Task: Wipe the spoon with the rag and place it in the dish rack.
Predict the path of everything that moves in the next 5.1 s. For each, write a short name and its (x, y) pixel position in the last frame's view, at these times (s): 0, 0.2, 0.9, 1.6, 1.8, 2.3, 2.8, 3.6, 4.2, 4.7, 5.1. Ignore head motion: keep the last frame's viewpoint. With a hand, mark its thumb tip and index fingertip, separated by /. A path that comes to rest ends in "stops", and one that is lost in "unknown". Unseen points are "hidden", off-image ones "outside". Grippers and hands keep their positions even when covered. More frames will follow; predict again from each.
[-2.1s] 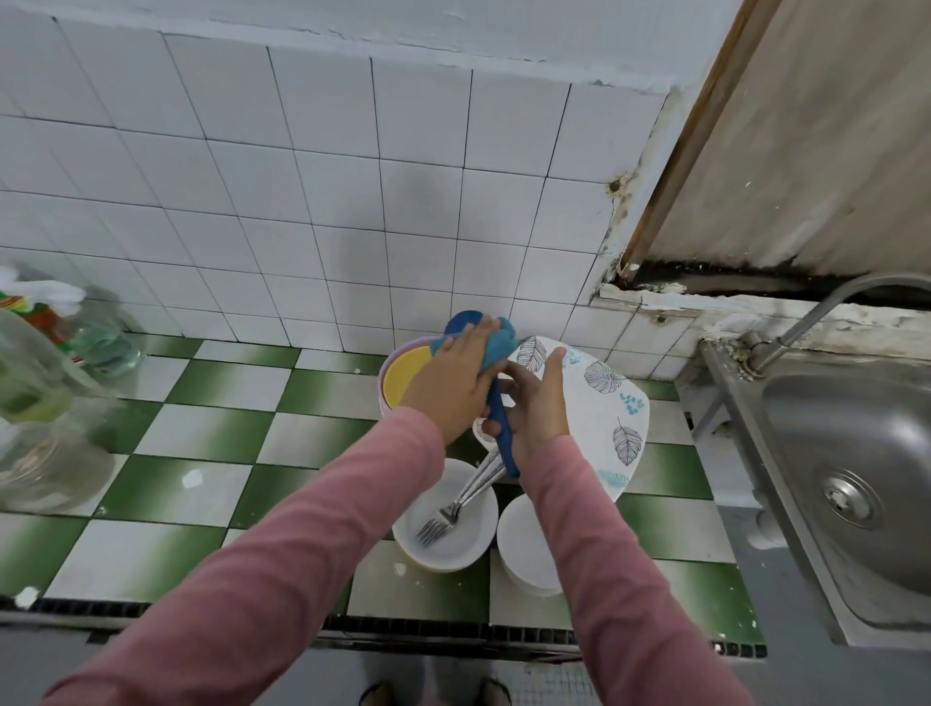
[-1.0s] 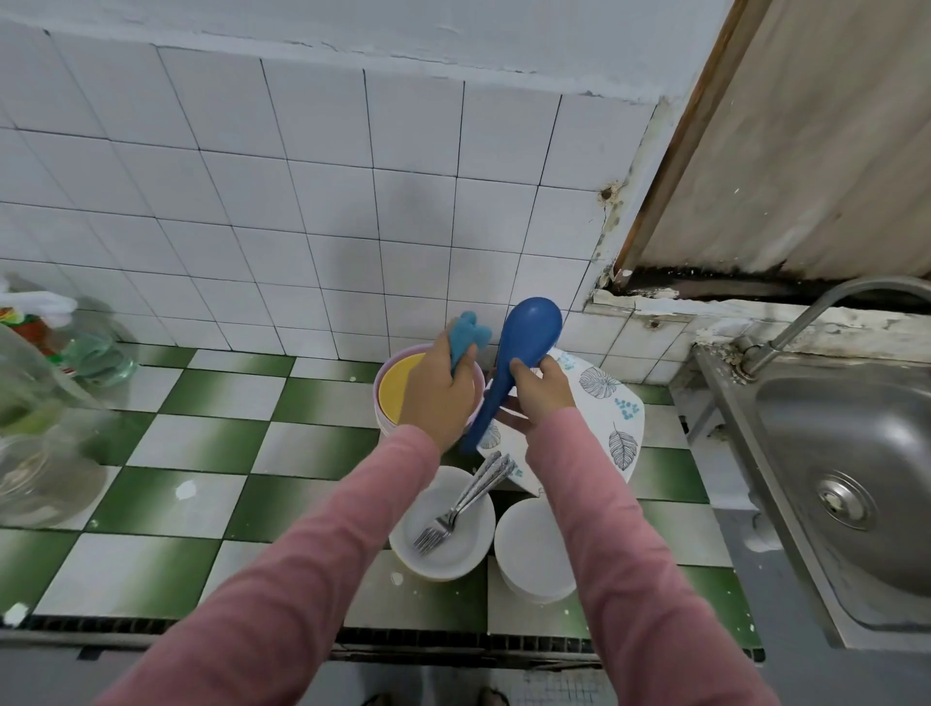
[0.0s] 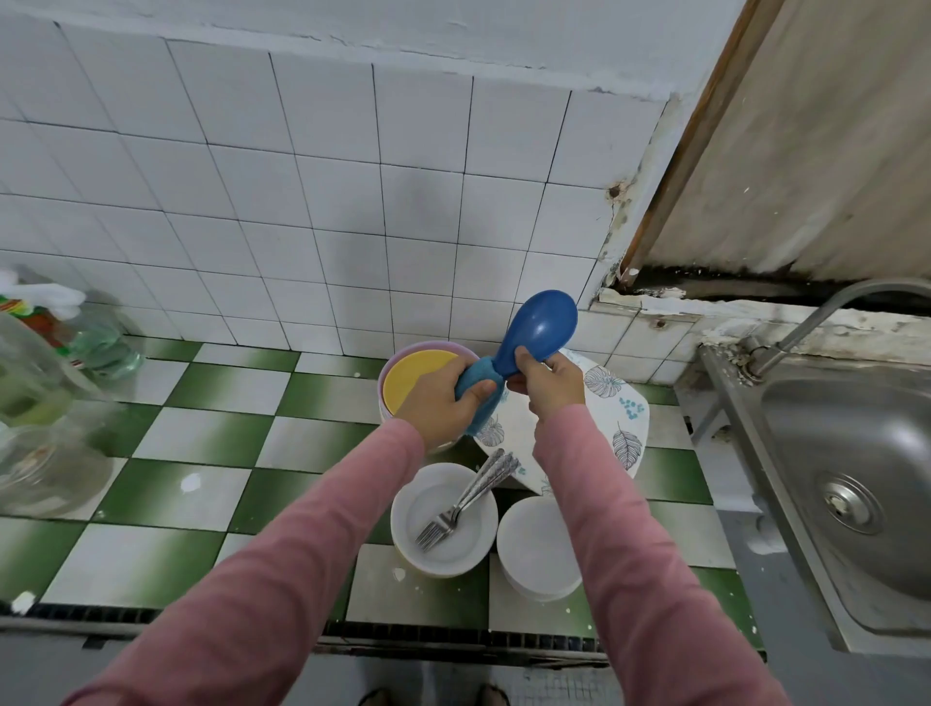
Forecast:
blue plastic rice spoon: (509, 357) (510, 356) (532, 368) (508, 395) (516, 386) (501, 378) (491, 387) (763, 445) outside outside outside
light blue rag: (482, 389) (483, 390) (433, 346) (492, 366) (498, 384) (424, 349) (471, 317) (644, 415) outside outside outside
left hand: (490, 379)/(485, 374) (490, 380)/(484, 373) (426, 329)/(428, 326) (502, 378)/(497, 329) (498, 392)/(509, 368) (413, 306)/(425, 318) (478, 326)/(470, 275) (676, 380)/(654, 385) outside outside outside
right hand: (519, 349)/(521, 353) (525, 346)/(531, 352) (539, 348)/(529, 349) (566, 331)/(492, 348) (553, 331)/(503, 337) (482, 377)/(504, 367) (535, 327)/(470, 357) (736, 430)/(739, 436) outside outside outside

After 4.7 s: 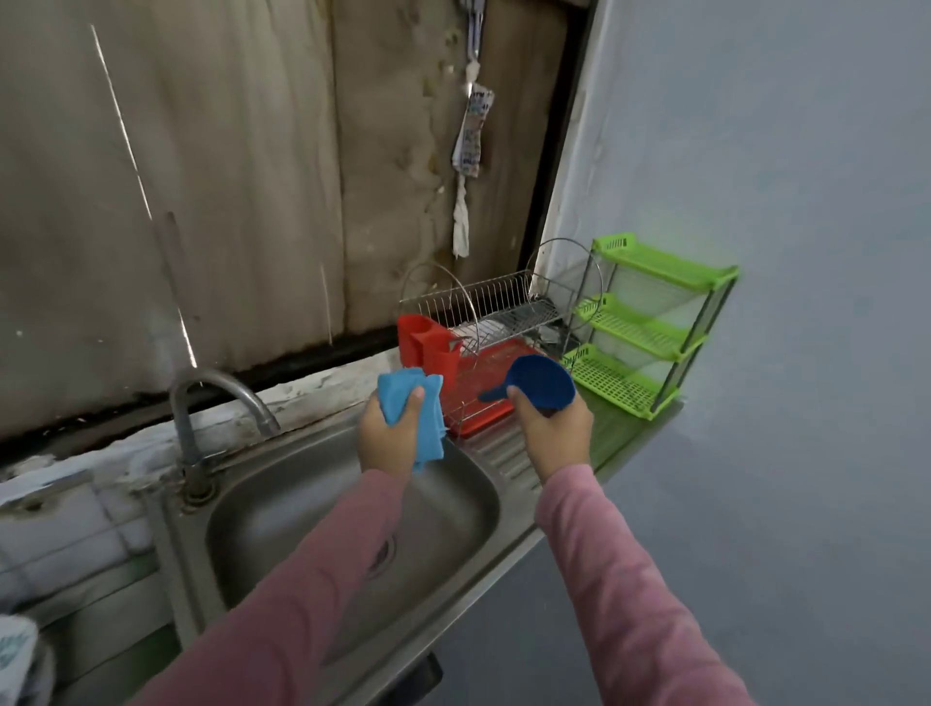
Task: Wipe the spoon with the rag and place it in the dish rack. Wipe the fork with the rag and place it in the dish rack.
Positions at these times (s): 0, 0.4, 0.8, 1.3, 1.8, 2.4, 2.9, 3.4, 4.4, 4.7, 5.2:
blue plastic rice spoon: (524, 386) (488, 324) (454, 339) (454, 339) (454, 339) hidden hidden hidden hidden hidden hidden
light blue rag: (417, 412) (413, 354) (412, 364) (397, 454) (254, 692) outside hidden outside outside outside outside
left hand: (418, 387)/(406, 389) (415, 333)/(401, 334) (413, 344)/(396, 345) (393, 436)/(381, 435) (243, 663)/(223, 674) outside unknown
right hand: (511, 389)/(528, 371) (480, 328)/(492, 312) (480, 356)/(477, 341) (435, 430)/(430, 421) (324, 611)/(309, 610) outside outside outside outside outside outside

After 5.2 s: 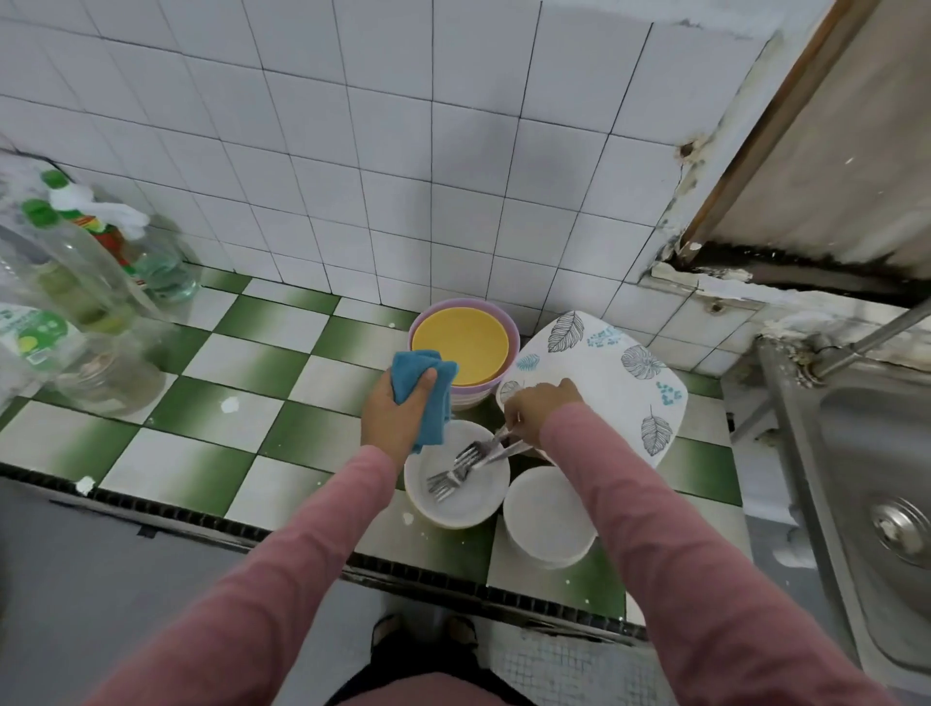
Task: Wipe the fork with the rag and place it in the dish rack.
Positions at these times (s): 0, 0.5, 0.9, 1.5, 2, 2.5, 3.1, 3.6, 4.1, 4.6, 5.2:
light blue rag: (426, 393) (439, 335) (444, 339) (498, 350) (560, 325) (574, 334) (592, 354) (601, 359) (593, 367) (563, 413) (524, 281)
metal fork: (490, 443) (531, 359) (530, 352) (562, 380) (562, 397) (567, 394) (585, 391) (586, 383) (605, 326) (641, 323) (586, 384)
left hand: (431, 368)/(422, 366) (438, 306)/(429, 309) (447, 316)/(437, 317) (498, 322)/(493, 322) (565, 355)/(569, 301) (558, 347)/(570, 307) (584, 371)/(600, 335) (586, 381)/(606, 341) (581, 387)/(599, 350) (559, 377)/(565, 386) (516, 281)/(522, 273)
right hand: (518, 422)/(511, 424) (529, 374)/(531, 368) (523, 369)/(527, 363) (555, 387)/(558, 381) (612, 356)/(537, 364) (640, 358)/(549, 359) (654, 363)/(569, 367) (636, 350)/(580, 347) (636, 316)/(597, 326) (635, 316)/(631, 313) (578, 370)/(577, 358)

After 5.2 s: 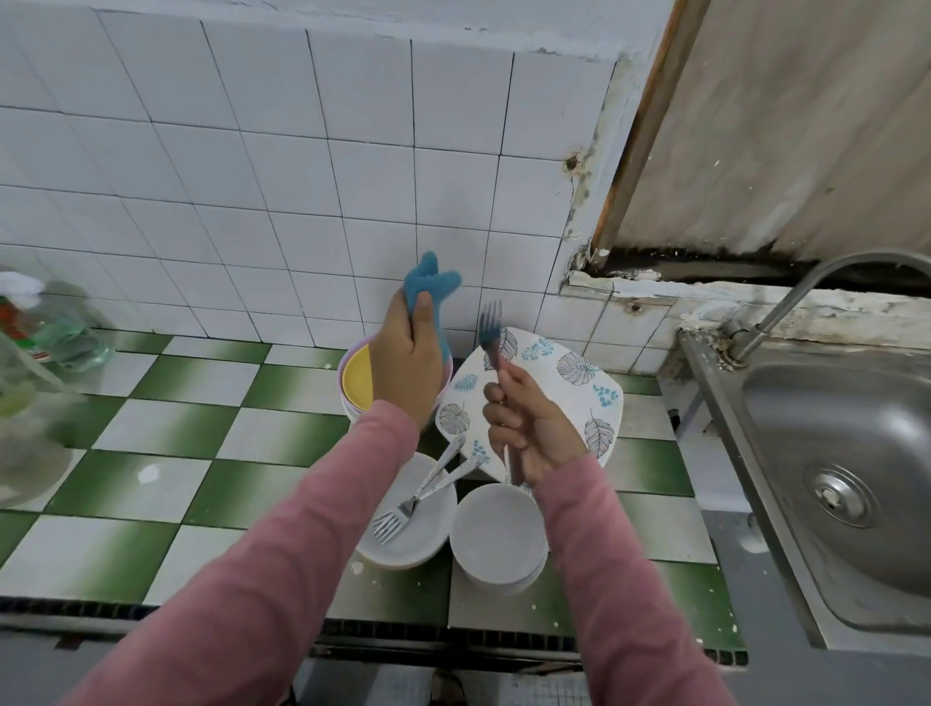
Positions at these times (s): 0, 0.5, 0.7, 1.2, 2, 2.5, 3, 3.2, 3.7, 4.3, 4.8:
light blue rag: (429, 294) (475, 301) (486, 319) (481, 320) (492, 345) (489, 359) (469, 382) (472, 380) (489, 354) (486, 381) (496, 390)
metal fork: (502, 387) (484, 387) (488, 390) (485, 391) (502, 363) (511, 337) (482, 363) (495, 352) (509, 333) (506, 334) (536, 341)
left hand: (418, 294)/(428, 287) (469, 317)/(471, 281) (482, 346)/(484, 303) (473, 348)/(479, 306) (478, 373)/(490, 332) (473, 382)/(487, 348) (455, 347)/(467, 366) (454, 338)/(473, 352) (485, 344)/(498, 338) (487, 361)/(480, 365) (503, 369)/(499, 371)
right hand: (495, 375)/(494, 364) (478, 374)/(470, 362) (486, 376)/(478, 364) (480, 377)/(472, 361) (503, 330)/(486, 335) (499, 324)/(504, 336) (502, 322)/(513, 339) (511, 315)/(526, 333) (511, 327)/(524, 343) (522, 311)/(535, 328) (566, 311)/(563, 320)

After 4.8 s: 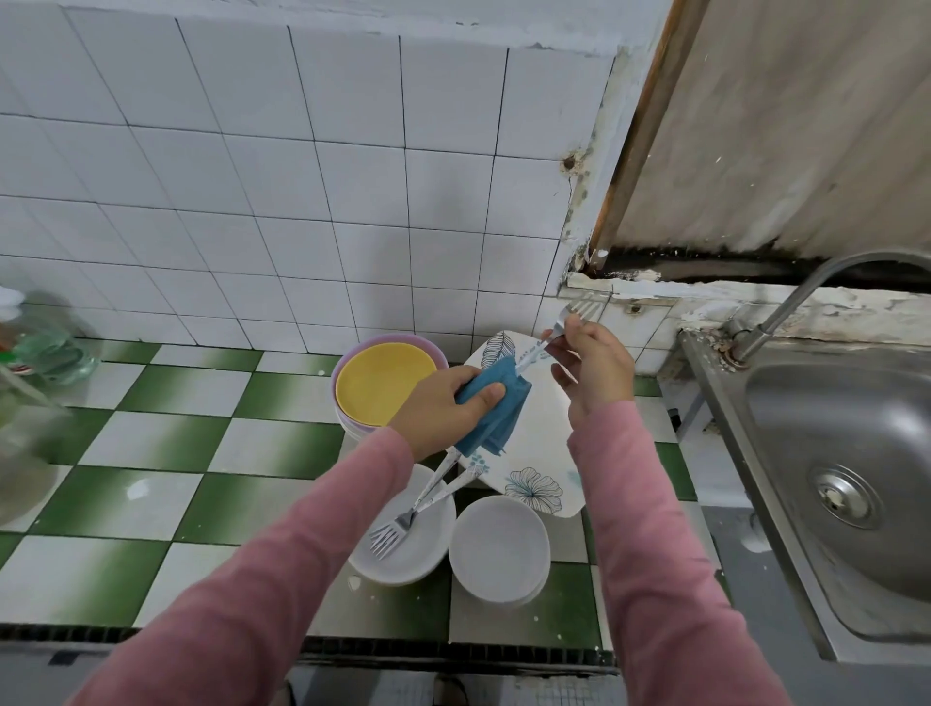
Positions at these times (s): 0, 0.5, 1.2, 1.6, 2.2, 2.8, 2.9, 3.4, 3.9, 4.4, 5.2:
light blue rag: (495, 402) (454, 368) (469, 369) (472, 383) (467, 387) (690, 490) (758, 538) outside outside outside outside
metal fork: (535, 351) (528, 387) (519, 388) (499, 381) (566, 399) (783, 549) (870, 604) outside outside outside outside
left hand: (501, 380)/(496, 381) (440, 339)/(456, 346) (450, 335)/(474, 343) (450, 347)/(473, 356) (455, 353)/(465, 362) (702, 419)/(698, 453) (793, 463)/(770, 502) outside outside outside outside
right hand: (566, 319)/(562, 329) (525, 344)/(519, 347) (518, 385)/(519, 393) (513, 396)/(493, 346) (566, 400)/(549, 391) (785, 545)/(777, 520) (869, 605)/(866, 582) outside outside outside outside

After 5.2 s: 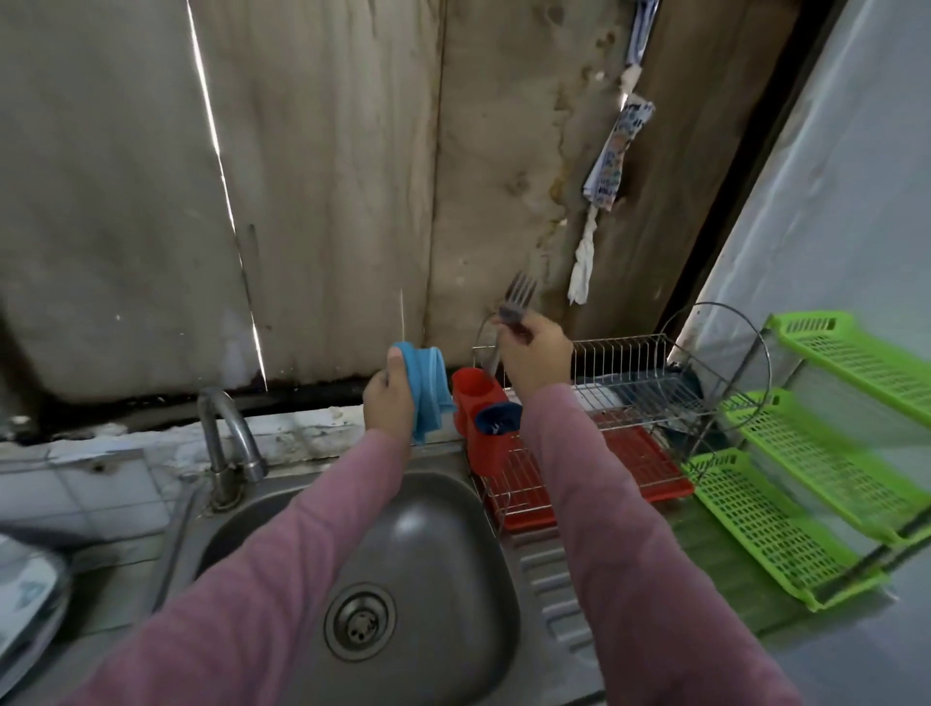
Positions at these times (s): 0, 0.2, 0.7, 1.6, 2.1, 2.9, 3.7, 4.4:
light blue rag: (426, 389) (422, 388) (414, 395) (342, 513) outside outside outside outside
metal fork: (506, 325) (487, 351) (475, 371) (478, 398) hidden hidden hidden hidden
left hand: (394, 348)/(412, 380) (390, 349)/(413, 376) (384, 355)/(404, 388) (301, 479)/(329, 484) outside outside outside outside
right hand: (504, 327)/(498, 327) (485, 348)/(483, 344) (474, 365)/(482, 363) (364, 462)/(359, 456) outside outside outside outside

